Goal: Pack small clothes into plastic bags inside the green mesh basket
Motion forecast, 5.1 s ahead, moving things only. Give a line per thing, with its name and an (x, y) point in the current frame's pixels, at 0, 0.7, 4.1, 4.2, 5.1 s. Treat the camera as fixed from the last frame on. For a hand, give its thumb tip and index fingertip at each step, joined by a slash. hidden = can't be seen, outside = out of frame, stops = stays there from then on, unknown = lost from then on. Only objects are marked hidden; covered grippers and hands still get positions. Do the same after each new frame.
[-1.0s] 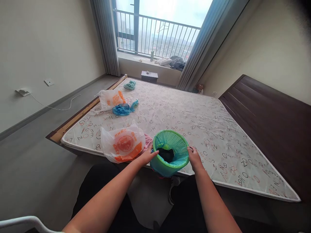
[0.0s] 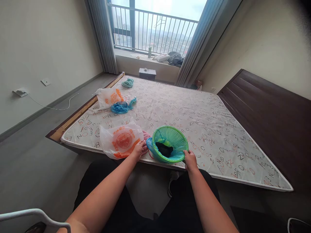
green mesh basket: (170, 145) (166, 147) (164, 155) (165, 154) (161, 157)
blue drawstring bag with black garment: (167, 148) (164, 149) (164, 154) (164, 153) (162, 156)
right hand: (183, 150)/(184, 151) (176, 157)/(178, 156) (175, 140)/(176, 140) (177, 138)/(178, 139) (174, 138)/(173, 140)

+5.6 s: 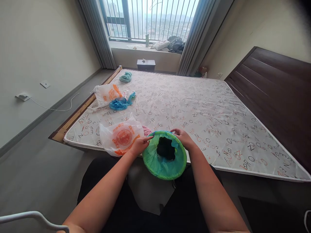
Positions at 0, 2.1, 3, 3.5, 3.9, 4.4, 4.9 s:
green mesh basket: (165, 155) hidden (168, 145) (168, 142) (169, 145) (161, 142) (166, 140)
blue drawstring bag with black garment: (165, 153) hidden (170, 141) (169, 139) (169, 141) (164, 138) (164, 134)

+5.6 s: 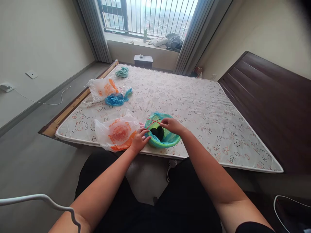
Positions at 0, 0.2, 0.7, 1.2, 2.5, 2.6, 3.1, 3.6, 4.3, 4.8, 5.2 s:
blue drawstring bag with black garment: (162, 131) (163, 130) (163, 130) (163, 130) (165, 135) (165, 135) (166, 135) (166, 132) (166, 132) (173, 143) (167, 137)
left hand: (150, 136)/(149, 132) (150, 137)/(149, 131) (150, 135)/(143, 127) (148, 133)/(145, 129) (141, 125)/(140, 131) (141, 123)/(139, 130) (141, 112)/(142, 114) (144, 113)/(138, 100) (146, 112)/(142, 97) (156, 138)/(142, 107) (150, 133)/(136, 109)
right hand: (160, 125)/(162, 126) (151, 132)/(151, 133) (158, 149)/(157, 147) (167, 156)/(166, 160) (197, 113)/(197, 111) (197, 112)/(197, 110) (212, 103)/(211, 98) (212, 97)/(218, 82) (225, 111)/(220, 105) (213, 146)/(211, 131) (202, 139)/(201, 134)

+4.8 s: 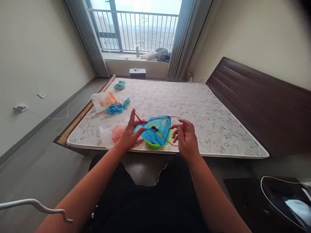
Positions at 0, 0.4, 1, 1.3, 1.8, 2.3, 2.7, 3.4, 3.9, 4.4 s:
blue drawstring bag with black garment: (155, 130) (154, 129) (154, 133) (153, 133) (154, 136) (153, 140) (153, 138) stops
left hand: (144, 128)/(134, 109) (141, 126)/(131, 112) (135, 124)/(125, 117) (140, 122)/(137, 116) (149, 127)/(149, 128) (159, 138)/(157, 136) (159, 141)/(158, 140) (155, 135)/(153, 136) (153, 134)/(152, 136) (155, 140)/(155, 141)
right hand: (178, 128)/(178, 119) (177, 127)/(178, 124) (180, 112)/(174, 112) (158, 129)/(157, 127) (161, 125)/(159, 128) (151, 124)/(150, 131) (147, 139)/(144, 138) (158, 133)/(159, 136) (152, 141)/(153, 137) (153, 141)/(153, 140)

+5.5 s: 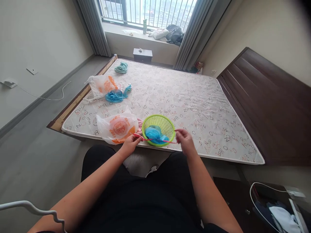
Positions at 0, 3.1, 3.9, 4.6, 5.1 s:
blue drawstring bag with black garment: (156, 135) (89, 115) stops
white plastic bag with orange print: (118, 127) (118, 127) (119, 126) (121, 125) (128, 130)
left hand: (144, 137)/(143, 139) (112, 133)/(108, 131) (115, 133)/(112, 134) (116, 135)/(118, 134) (119, 144)/(121, 138)
right hand: (176, 132)/(175, 130) (164, 160)/(161, 159) (166, 164)/(163, 164) (165, 165)/(162, 165) (165, 167)/(164, 168)

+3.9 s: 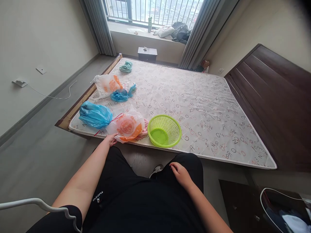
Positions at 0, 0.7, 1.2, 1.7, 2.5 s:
white plastic bag with orange print: (126, 126) (129, 125) (137, 131) (132, 137) (100, 117)
left hand: (120, 132)/(117, 133) (122, 135)/(123, 134) (125, 144)/(127, 138) (125, 150)/(124, 141) (104, 130)/(102, 126)
right hand: (172, 166)/(169, 166) (171, 166)/(168, 167) (171, 168)/(170, 170) (169, 159)/(168, 158) (153, 157)/(152, 154)

